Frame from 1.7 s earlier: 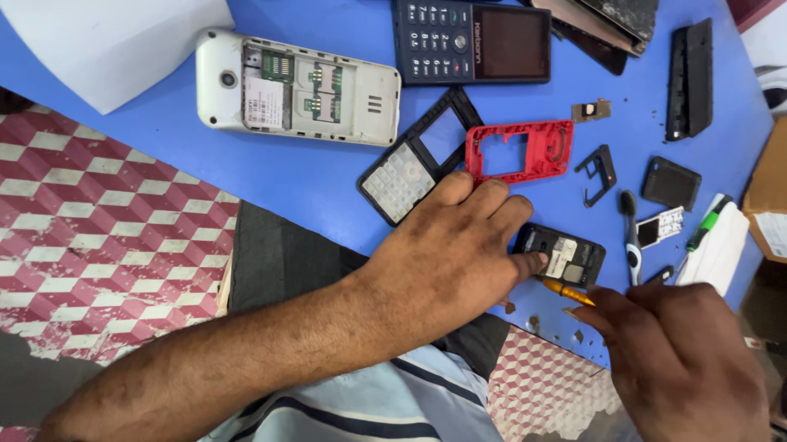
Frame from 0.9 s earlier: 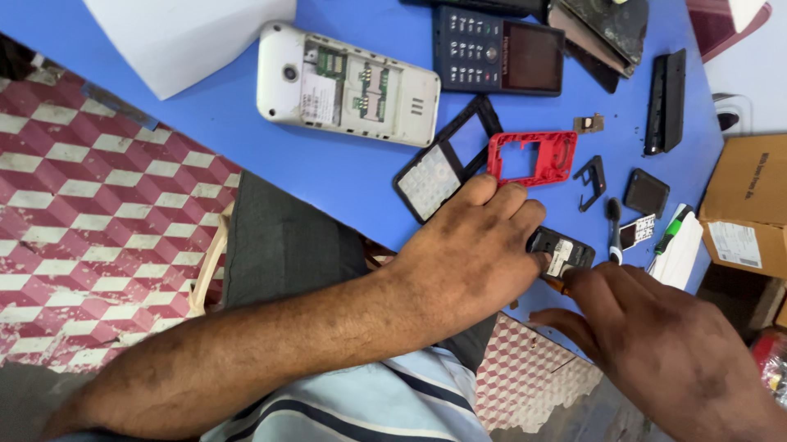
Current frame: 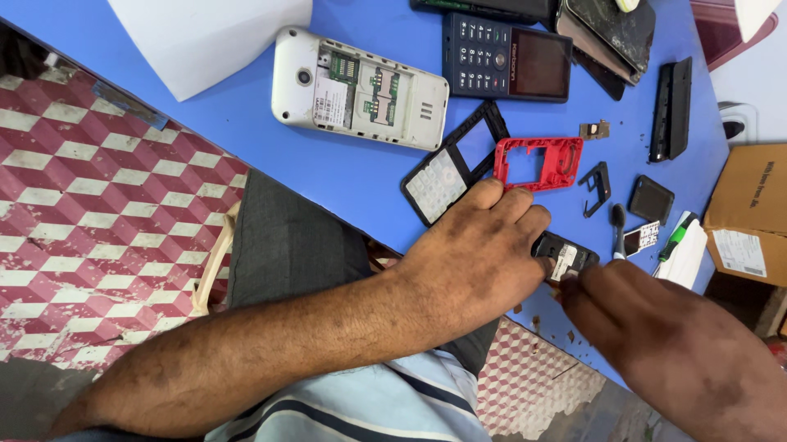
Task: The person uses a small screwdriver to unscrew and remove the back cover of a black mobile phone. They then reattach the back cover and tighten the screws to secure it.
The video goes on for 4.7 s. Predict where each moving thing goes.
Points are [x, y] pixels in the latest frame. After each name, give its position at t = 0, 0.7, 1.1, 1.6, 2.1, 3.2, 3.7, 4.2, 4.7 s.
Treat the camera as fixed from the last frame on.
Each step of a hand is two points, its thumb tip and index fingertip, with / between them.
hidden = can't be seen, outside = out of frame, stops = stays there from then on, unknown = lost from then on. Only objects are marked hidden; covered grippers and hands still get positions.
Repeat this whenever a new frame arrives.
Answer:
orange precision screwdriver: [553, 284] [550, 285] [552, 287] hidden hidden [601, 315] [563, 314] [558, 324] [555, 319]
small black phone with open back: [564, 260] [564, 263] [562, 263] [564, 265] [563, 265] [562, 269] [537, 267] stops
left hand: [505, 272]/[496, 273] [534, 281]/[523, 268] [531, 280]/[546, 265] [531, 295]/[547, 272] [523, 307]/[539, 276] [529, 318]/[567, 280] [577, 326]/[606, 295] [599, 318]/[612, 288] [593, 311]/[610, 297]
right hand: [608, 326]/[574, 293] [567, 304]/[585, 304] [586, 326]/[582, 308] [562, 324]/[582, 315] [559, 317]/[584, 312] [618, 331]/[614, 323] [569, 322]/[565, 309] [557, 328]/[556, 310] [556, 323]/[553, 307]

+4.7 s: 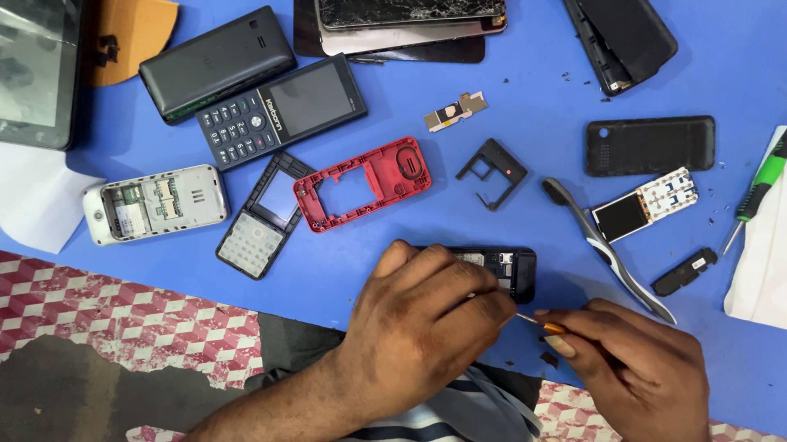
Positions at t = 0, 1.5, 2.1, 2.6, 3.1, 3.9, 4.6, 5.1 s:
orange precision screwdriver: [556, 328] [556, 331] [596, 375] [550, 396] [544, 378] [563, 329] [721, 352] outside
left hand: [502, 323]/[504, 304] [391, 283]/[400, 252] [428, 344]/[387, 310] [445, 364]/[428, 340] [450, 354]/[459, 328] [472, 189]/[479, 148] [423, 269]/[415, 254] [418, 285]/[416, 260]
right hand: [554, 333]/[553, 311] [564, 352]/[566, 322] [592, 379]/[599, 355] [563, 411]/[558, 377] [541, 384]/[553, 355] [555, 324]/[573, 305] [760, 423]/[760, 401] outside

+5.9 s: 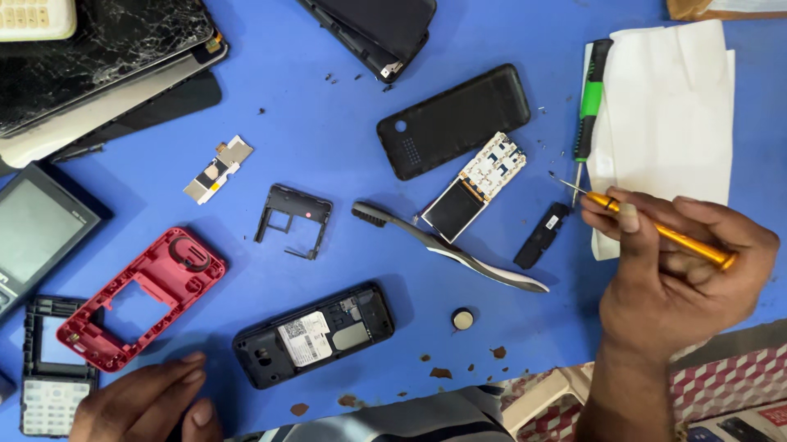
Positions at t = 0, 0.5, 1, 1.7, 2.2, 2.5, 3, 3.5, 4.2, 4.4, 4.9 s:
orange precision screwdriver: [658, 228] [654, 224] [667, 236] [575, 290] [458, 385] [414, 409] [382, 431] outside [384, 436] [382, 438] [467, 400]
small black phone with open back: [314, 335] [314, 335] [314, 335] [314, 335] [314, 335] [315, 348] [321, 348] [305, 358] [297, 362] stops
left hand: [204, 392]/[192, 382] [189, 406]/[179, 398] [190, 399]/[184, 399] [209, 438]/outside outside/[190, 416] outside/[183, 403] outside/[183, 387] [197, 431]/[167, 394] [184, 438]/[160, 402] unknown
right hand: [636, 204]/[688, 212] [635, 203]/[680, 209] [646, 219]/[695, 223] [601, 305]/[577, 294] [449, 381]/[465, 356] [394, 399]/[432, 374] [366, 431]/[412, 378] [343, 431]/[363, 417] [359, 409]/[362, 399] [362, 409]/[354, 388] [472, 387]/[452, 353]

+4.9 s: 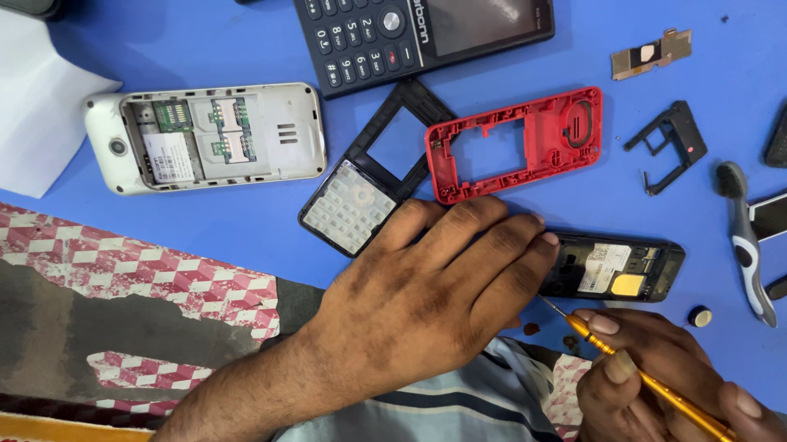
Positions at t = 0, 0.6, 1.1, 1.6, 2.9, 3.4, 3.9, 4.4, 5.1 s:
orange precision screwdriver: [644, 377] [649, 378] [649, 381] [603, 346] [613, 327] [621, 320] [626, 322] [654, 320] hidden
left hand: [518, 279]/[543, 237] [515, 283]/[539, 246] [511, 297]/[538, 262] [502, 294]/[516, 269] [489, 294]/[494, 267] [484, 294]/[489, 269] [483, 291]/[490, 274] [476, 303]/[480, 282] [473, 313]/[471, 300]
right hand: [665, 368]/[636, 331] [648, 361]/[656, 349] [613, 353]/[668, 339] [602, 342]/[619, 333] [640, 387]/[650, 339] [654, 373]/[648, 335] [683, 393]/[668, 343] [704, 403]/[689, 342] [699, 394]/[655, 335]

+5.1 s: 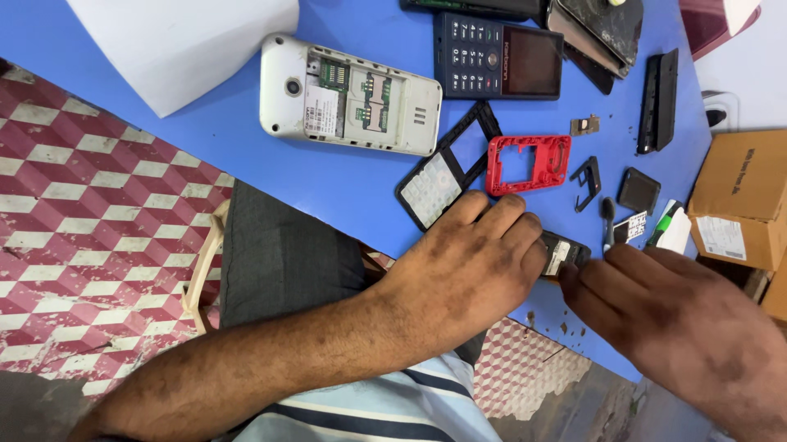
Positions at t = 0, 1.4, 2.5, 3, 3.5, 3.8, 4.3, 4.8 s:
orange precision screwdriver: hidden [555, 282] [560, 282] [562, 280] [558, 283] [554, 285] [536, 291] [531, 293]
small black phone with open back: [557, 255] [555, 255] [546, 248] [551, 249] [560, 248] [571, 251] [572, 244] [563, 228]
left hand: [514, 268]/[509, 261] [511, 269]/[502, 264] [507, 268]/[501, 254] [507, 267]/[500, 255] [508, 267]/[506, 256] [511, 278]/[523, 243] [514, 283]/[529, 238] [507, 263]/[518, 230]
right hand: [603, 315]/[580, 288] [580, 301]/[570, 285] [571, 296]/[584, 286] [595, 299]/[582, 280] [577, 310]/[579, 288] [605, 337]/[589, 301] [578, 343]/[566, 304] [569, 325]/[555, 289]

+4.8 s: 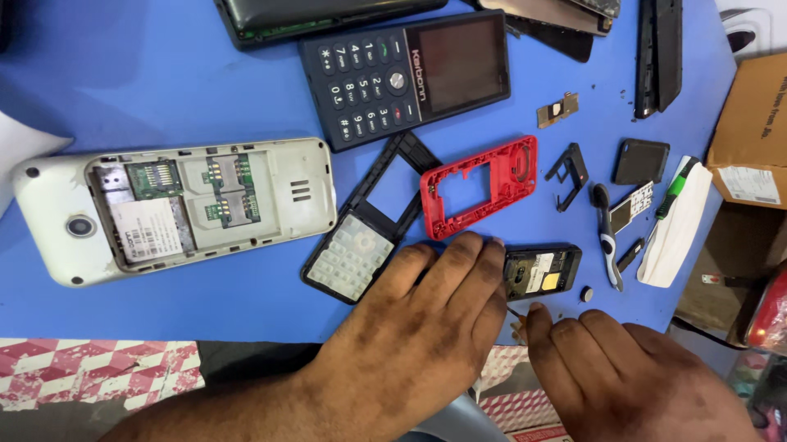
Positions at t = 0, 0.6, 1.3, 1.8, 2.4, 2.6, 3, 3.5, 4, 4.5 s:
orange precision screwdriver: [521, 319] [526, 314] [522, 316] [519, 316] [583, 319] [637, 335] [643, 352] [621, 317] [599, 308] [598, 306]
small black phone with open back: [539, 271] [536, 271] [540, 275] [547, 283] [546, 287] [549, 290] [549, 291] [556, 298] [537, 294] [537, 297]
left hand: [471, 321]/[483, 277] [471, 327]/[481, 281] [467, 323]/[473, 288] [474, 333]/[478, 298] [475, 361]/[496, 282] [477, 358]/[502, 282] [494, 342]/[525, 287] [508, 331]/[534, 289] [498, 334]/[530, 291] [505, 335]/[555, 279]
right hand: [569, 356]/[548, 315] [572, 355]/[550, 318] [557, 373]/[548, 333] [559, 368]/[545, 321] [577, 325]/[566, 296] [646, 343]/[636, 334] [675, 406]/[634, 326] [581, 320]/[600, 299] [527, 322]/[581, 289] [529, 319]/[569, 290]

